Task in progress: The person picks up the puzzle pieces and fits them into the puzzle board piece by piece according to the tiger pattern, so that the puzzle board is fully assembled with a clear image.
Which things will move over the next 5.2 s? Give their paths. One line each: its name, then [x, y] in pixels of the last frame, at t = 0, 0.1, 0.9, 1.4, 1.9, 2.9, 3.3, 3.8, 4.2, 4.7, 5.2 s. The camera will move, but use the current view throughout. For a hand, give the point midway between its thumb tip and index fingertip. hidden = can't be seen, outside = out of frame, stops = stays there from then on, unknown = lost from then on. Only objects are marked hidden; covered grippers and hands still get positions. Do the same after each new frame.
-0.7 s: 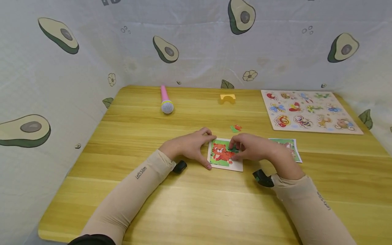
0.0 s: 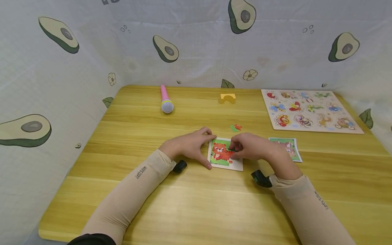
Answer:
right hand: [239, 156] [239, 156] [241, 156] [241, 157] [243, 154] [242, 154] [242, 154] [243, 155] [245, 153] [244, 148] [244, 149]

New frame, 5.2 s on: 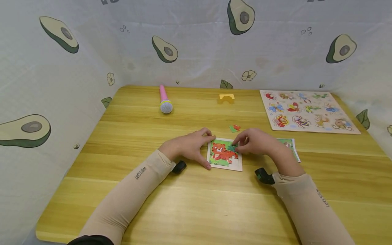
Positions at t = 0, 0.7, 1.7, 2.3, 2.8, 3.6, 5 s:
tiger puzzle board: [225, 154] [225, 154] [225, 154] [225, 154] [225, 154] [226, 152] [225, 145]
orange and dark green jigsaw piece: [233, 154] [233, 154] [233, 154] [233, 154] [233, 154] [234, 153] [233, 145]
light green and orange jigsaw piece: [235, 128] [235, 128] [235, 128] [236, 131] [239, 133] [241, 132] [234, 152]
left hand: [222, 153] [222, 153] [222, 153] [222, 153] [222, 153] [222, 151] [220, 144]
right hand: [242, 149] [241, 150] [241, 146] [244, 134] [247, 134] [250, 133] [241, 152]

